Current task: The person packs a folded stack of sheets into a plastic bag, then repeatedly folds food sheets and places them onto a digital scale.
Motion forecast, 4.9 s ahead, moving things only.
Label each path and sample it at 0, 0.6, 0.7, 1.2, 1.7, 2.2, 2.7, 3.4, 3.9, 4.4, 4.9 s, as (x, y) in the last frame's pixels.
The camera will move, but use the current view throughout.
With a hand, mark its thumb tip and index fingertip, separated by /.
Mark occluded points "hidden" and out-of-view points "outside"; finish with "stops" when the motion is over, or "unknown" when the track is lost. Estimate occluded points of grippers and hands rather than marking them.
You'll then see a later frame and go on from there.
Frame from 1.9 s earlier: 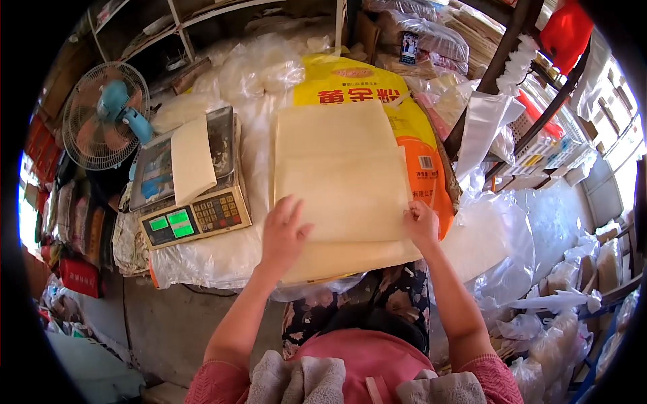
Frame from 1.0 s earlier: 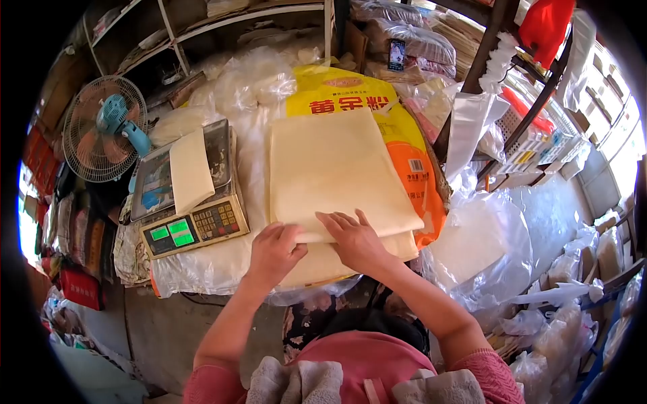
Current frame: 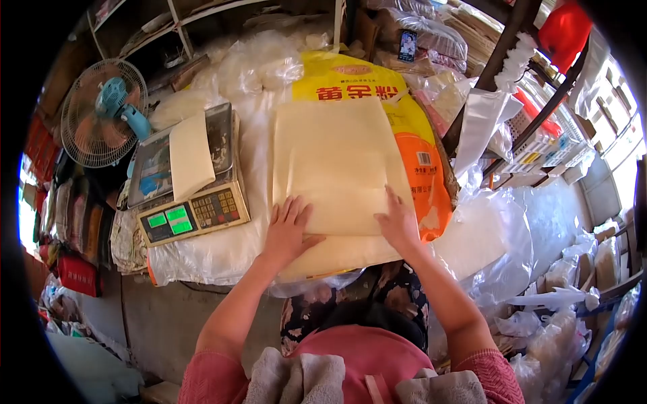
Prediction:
pale yellow food sheet: (339, 192) (342, 191) (341, 190) (344, 189) (340, 189) (357, 200) (183, 135) (193, 154) stops
pale yellow food sheet: hidden hidden hidden hidden hidden hidden (327, 183) (327, 183) (327, 183) (339, 175) (382, 69)
left hand: (317, 235)/(307, 204) (296, 192)/(284, 190) (300, 185)/(286, 185) (306, 178)/(296, 169) (320, 185)/(313, 168) (333, 222)/(325, 201) (178, 164)/(164, 141) (180, 175)/(173, 156) (219, 218)/(201, 198) (303, 250)/(308, 237) (323, 249)/(321, 222)
right hand: (369, 214)/(385, 192) (388, 196)/(395, 200) (386, 189)/(394, 195) (386, 187)/(394, 193) (367, 190)/(372, 167) (373, 210)/(378, 202) (340, 221)/(338, 206) (355, 234)/(350, 226) (303, 271)/(302, 268) (323, 245)/(325, 219) (414, 35)/(410, 31)

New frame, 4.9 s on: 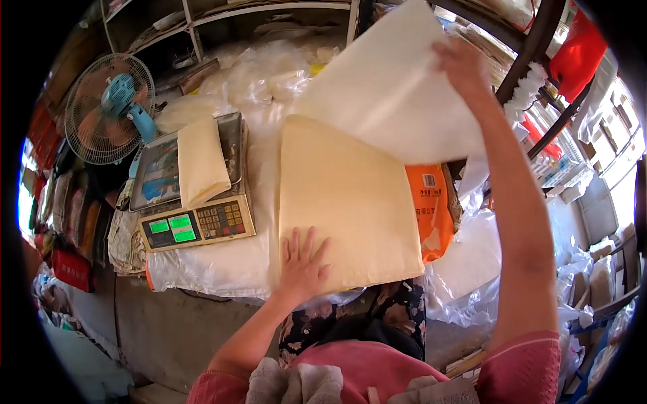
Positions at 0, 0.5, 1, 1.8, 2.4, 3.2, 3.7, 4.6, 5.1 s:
pale yellow food sheet: (396, 91) (423, 63) (355, 213) (350, 212) (360, 206) (346, 214) (349, 212) (349, 205) (270, 161)
left hand: (328, 267)/(328, 240) (327, 267)/(327, 239) (301, 256)/(314, 250) (325, 257)/(316, 232) (307, 252)/(313, 245) (320, 248)/(308, 217) (307, 236)/(304, 224) (333, 205)/(320, 181) (262, 204)/(234, 170)
right hand: (433, 61)/(429, 56) (503, 70)/(496, 51) (420, 269)/(413, 257) (412, 216)/(419, 198) (343, 250)/(342, 223) (384, 236)/(393, 230) (389, 258)/(385, 226) (374, 209)/(376, 189) (347, 254)/(347, 233)

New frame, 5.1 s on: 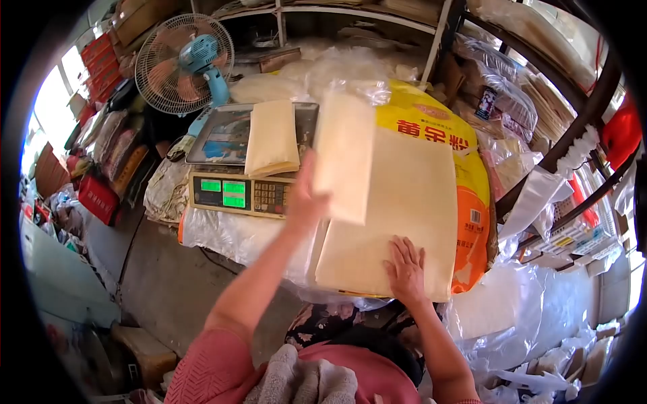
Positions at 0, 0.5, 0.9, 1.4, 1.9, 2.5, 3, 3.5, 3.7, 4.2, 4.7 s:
pale yellow food sheet: (344, 157) (273, 134) stops
pale yellow food sheet: (394, 212) (394, 212) (394, 212) (394, 213) (418, 194) (483, 115) (411, 222) (399, 240) (396, 212) (396, 217) (411, 208)
left hand: (326, 193)/(308, 154) (263, 144)/(253, 127) (306, 240)/(297, 216) (331, 276)/(333, 256) (357, 253)/(359, 239) (384, 208)/(373, 184) (362, 246)/(375, 237) (339, 237)/(339, 238) (343, 212)/(336, 202) (371, 255)/(371, 227) (354, 233)/(359, 214)
right hand: (387, 263)/(393, 243) (387, 263)/(393, 242) (356, 278)/(352, 273) (374, 253)/(375, 245) (446, 175)/(448, 180) (536, 77)/(534, 68) (425, 290)/(416, 273) (465, 282)/(466, 267) (453, 241)/(453, 235) (437, 237)/(452, 214) (393, 246)/(392, 218)

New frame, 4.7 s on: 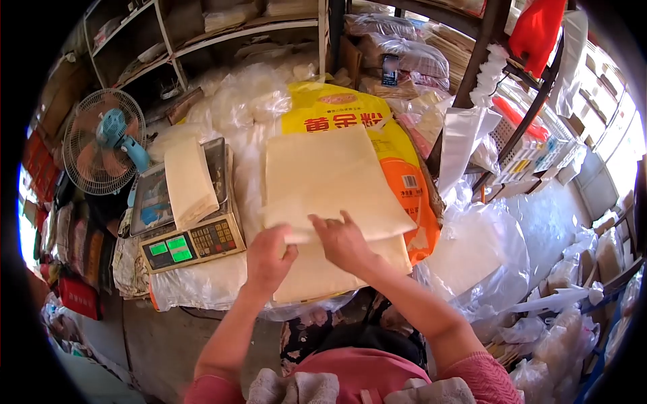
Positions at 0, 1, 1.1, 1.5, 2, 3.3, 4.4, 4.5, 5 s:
pale yellow food sheet: (336, 200) (327, 220) (326, 217) (329, 216) (330, 219) (189, 181) stops
left hand: (283, 245)/(278, 227) (311, 263)/(302, 233) (301, 259)/(296, 234) (291, 217)/(279, 204) (310, 221)/(300, 201) (179, 196)/(172, 183) (266, 286)/(254, 268) (265, 286)/(253, 268) (286, 289)/(286, 273)
right hand: (325, 243)/(313, 218) (353, 249)/(357, 210) (358, 257)/(353, 218) (368, 216)/(381, 221) (353, 218)/(359, 194) (333, 256)/(331, 246) (291, 276)/(295, 271) (281, 288)/(285, 283) (314, 255)/(317, 239)

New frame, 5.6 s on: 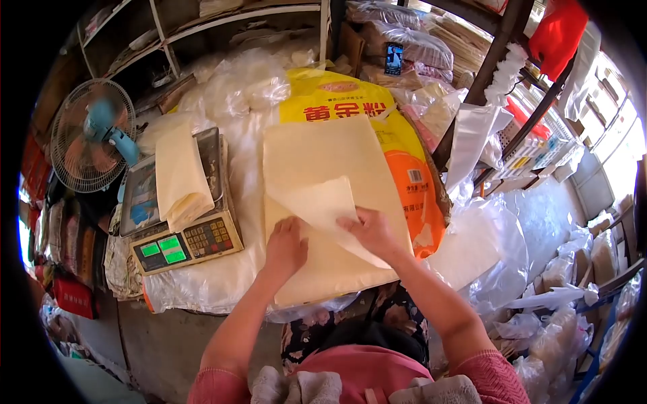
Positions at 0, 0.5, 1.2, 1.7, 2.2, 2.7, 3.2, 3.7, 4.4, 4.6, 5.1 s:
pale yellow food sheet: (332, 202) (358, 118) (341, 220) (341, 216) (334, 224) (331, 214) (331, 208) (330, 201) (328, 224) (325, 210) (327, 205)
left hand: (302, 243)/(297, 222) (322, 210)/(299, 189) (307, 242)/(286, 215) (278, 271)/(282, 264) (273, 275)/(280, 271) (267, 247)/(264, 244) (317, 252)/(302, 226) (289, 257)/(287, 238) (291, 276)/(288, 260) (289, 253)/(282, 238) (307, 253)/(299, 227)
right hand: (340, 217)/(347, 217) (381, 83)/(380, 82) (386, 280)/(361, 268) (445, 271)/(436, 257) (411, 246)/(400, 242) (404, 225)/(405, 226) (397, 216)/(402, 207) (365, 234)/(361, 213) (374, 262)/(364, 249) (369, 235)/(373, 232) (353, 244)/(356, 205)

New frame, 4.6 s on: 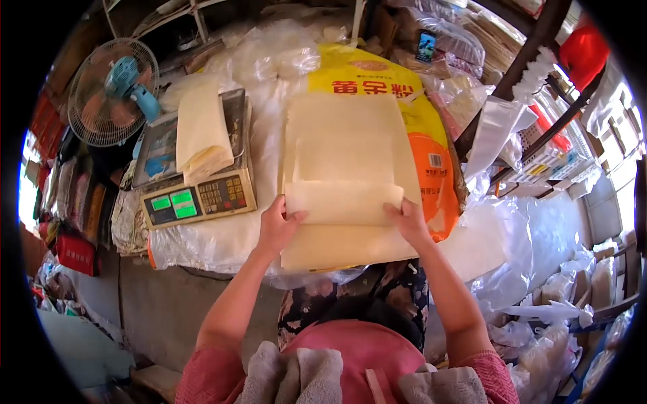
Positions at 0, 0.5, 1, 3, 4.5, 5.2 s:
pale yellow food sheet: (344, 180) (347, 175) (347, 181) (348, 183) (246, 110) (199, 129)
left hand: (302, 218)/(297, 202) (320, 220)/(316, 193) (305, 179)/(292, 176) unknown
right hand: (384, 210)/(388, 208) (367, 216)/(375, 177) (389, 183)/(399, 191) (369, 188)/(372, 166) (349, 234)/(349, 218) (353, 243)/(345, 231)

